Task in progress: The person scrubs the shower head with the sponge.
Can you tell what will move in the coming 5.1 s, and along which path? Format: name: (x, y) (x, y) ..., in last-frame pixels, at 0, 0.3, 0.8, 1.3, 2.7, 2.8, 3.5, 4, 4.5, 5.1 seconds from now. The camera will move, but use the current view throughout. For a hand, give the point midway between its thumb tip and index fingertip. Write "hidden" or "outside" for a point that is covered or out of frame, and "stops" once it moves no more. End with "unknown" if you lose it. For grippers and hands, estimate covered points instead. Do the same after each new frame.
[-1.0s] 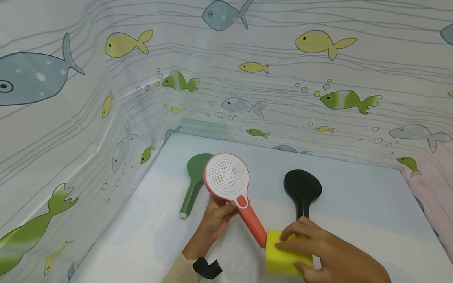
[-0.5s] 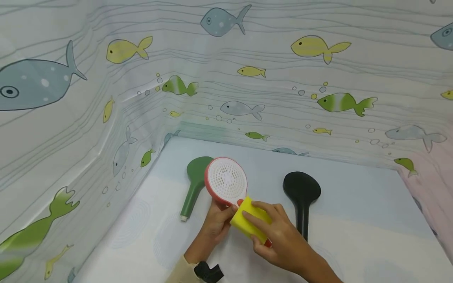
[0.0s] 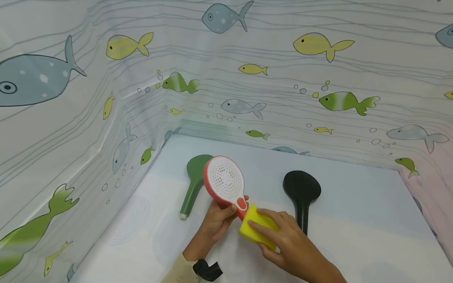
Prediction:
red shower head: (232, 193) (230, 195) (231, 198) (233, 195) (242, 198) (243, 198) (240, 195) stops
yellow sponge: (260, 228) (267, 246) (253, 220) (252, 219) (269, 200) (269, 201) (277, 241) (292, 221) (259, 206) (283, 251)
left hand: (232, 194) (229, 191) (220, 185) (223, 188) (231, 196) (232, 196) (227, 192) (230, 194) (229, 194) (226, 191)
right hand: (250, 237) (256, 255) (244, 227) (243, 226) (264, 203) (264, 206) (270, 246) (283, 226) (252, 214) (270, 262)

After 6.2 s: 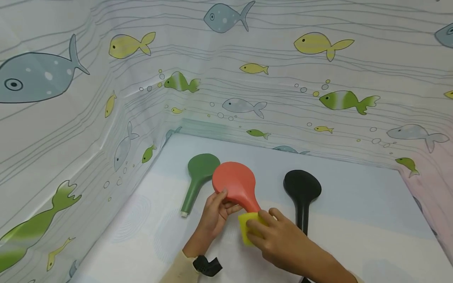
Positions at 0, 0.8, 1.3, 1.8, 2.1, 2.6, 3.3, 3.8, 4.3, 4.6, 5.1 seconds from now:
red shower head: (241, 194) (239, 193) (236, 189) (233, 188) stops
yellow sponge: (253, 228) (263, 206) (274, 233) (291, 223) (271, 234) (279, 228) (277, 224) (271, 228) (274, 240) (278, 240) (294, 225)
left hand: (226, 188) (224, 187) (219, 184) (213, 181) stops
right hand: (253, 240) (258, 216) (267, 245) (291, 222) (274, 225) (276, 221) (273, 226) (263, 241) (268, 254) (273, 254) (286, 240)

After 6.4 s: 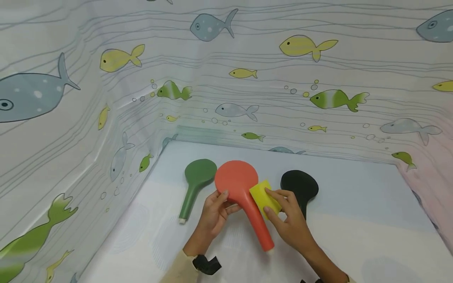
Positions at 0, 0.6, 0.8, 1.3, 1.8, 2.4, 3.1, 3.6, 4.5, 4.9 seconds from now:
red shower head: (241, 195) (245, 190) (245, 187) (243, 183) (242, 185) (244, 188) stops
yellow sponge: (266, 200) (274, 222) (282, 226) (290, 232) (290, 232) (290, 233) (290, 233) (288, 234) (296, 231) (306, 230)
left hand: (226, 189) (227, 181) (227, 176) (227, 172) (228, 175) (230, 177) (231, 179) (230, 182) (228, 176) (250, 178)
right hand: (262, 201) (270, 222) (278, 224) (286, 230) (286, 229) (287, 230) (288, 230) (286, 232) (295, 228) (304, 226)

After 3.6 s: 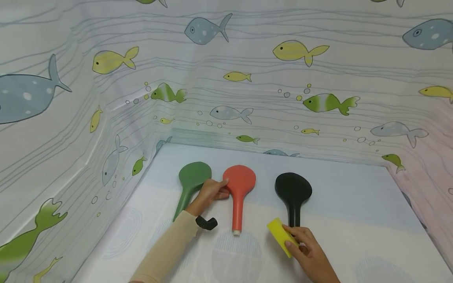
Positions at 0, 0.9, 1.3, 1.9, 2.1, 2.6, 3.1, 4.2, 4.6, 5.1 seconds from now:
black shower head: (294, 200) (294, 200) (294, 200) (294, 200) (294, 200) (294, 200) (295, 202) (292, 195) (281, 192) (271, 201)
yellow sponge: (282, 237) (290, 233) (299, 232) (317, 223) (319, 223) (321, 222) (319, 223) (324, 219) (323, 209) (288, 208)
left hand: (224, 184) (222, 179) (245, 180) (265, 191) (270, 194) (283, 201) (291, 207) (286, 203) (269, 199) (257, 209)
right hand: (280, 235) (289, 230) (298, 228) (316, 220) (318, 220) (319, 218) (317, 219) (322, 216) (320, 208) (283, 216)

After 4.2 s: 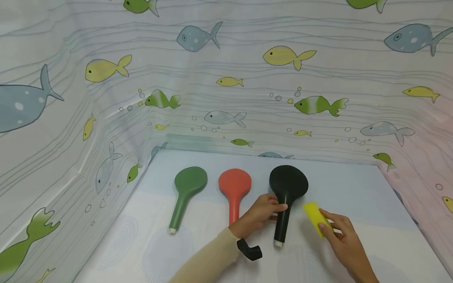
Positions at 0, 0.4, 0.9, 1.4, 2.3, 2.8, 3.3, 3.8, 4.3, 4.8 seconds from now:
black shower head: (286, 197) (275, 194) (265, 203) (263, 206) (266, 214) (266, 214) (266, 216) (268, 215) (265, 216) (264, 216)
yellow sponge: (319, 219) (317, 209) (283, 209) (268, 217) (318, 187) (270, 212) (273, 204) (312, 181) (273, 202) (269, 194)
left hand: (282, 205) (264, 201) (253, 212) (249, 220) (250, 225) (251, 224) stops
right hand: (316, 216) (314, 208) (278, 217) (262, 229) (313, 193) (266, 221) (268, 212) (308, 187) (270, 208) (264, 203)

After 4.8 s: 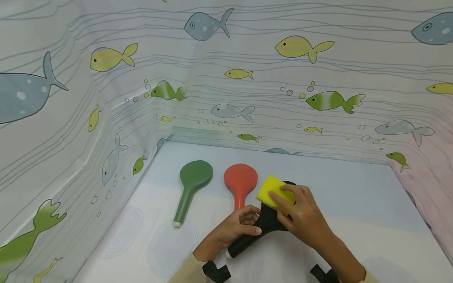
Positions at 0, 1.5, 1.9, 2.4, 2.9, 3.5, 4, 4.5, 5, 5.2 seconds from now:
black shower head: (270, 215) (269, 201) (267, 204) (268, 203) (270, 208) (273, 207) (275, 208) (282, 213) (279, 213) (280, 210)
yellow sponge: (276, 193) (272, 216) (297, 194) (316, 199) (309, 201) (323, 189) (316, 197) (322, 195) (311, 198) (329, 187)
left hand: (259, 224) (253, 216) (256, 218) (255, 216) (257, 221) (256, 216) (258, 219) (264, 226) (264, 224) (262, 222)
right hand: (271, 203) (269, 229) (294, 204) (315, 205) (308, 209) (326, 185) (315, 194) (324, 192) (312, 201) (328, 189)

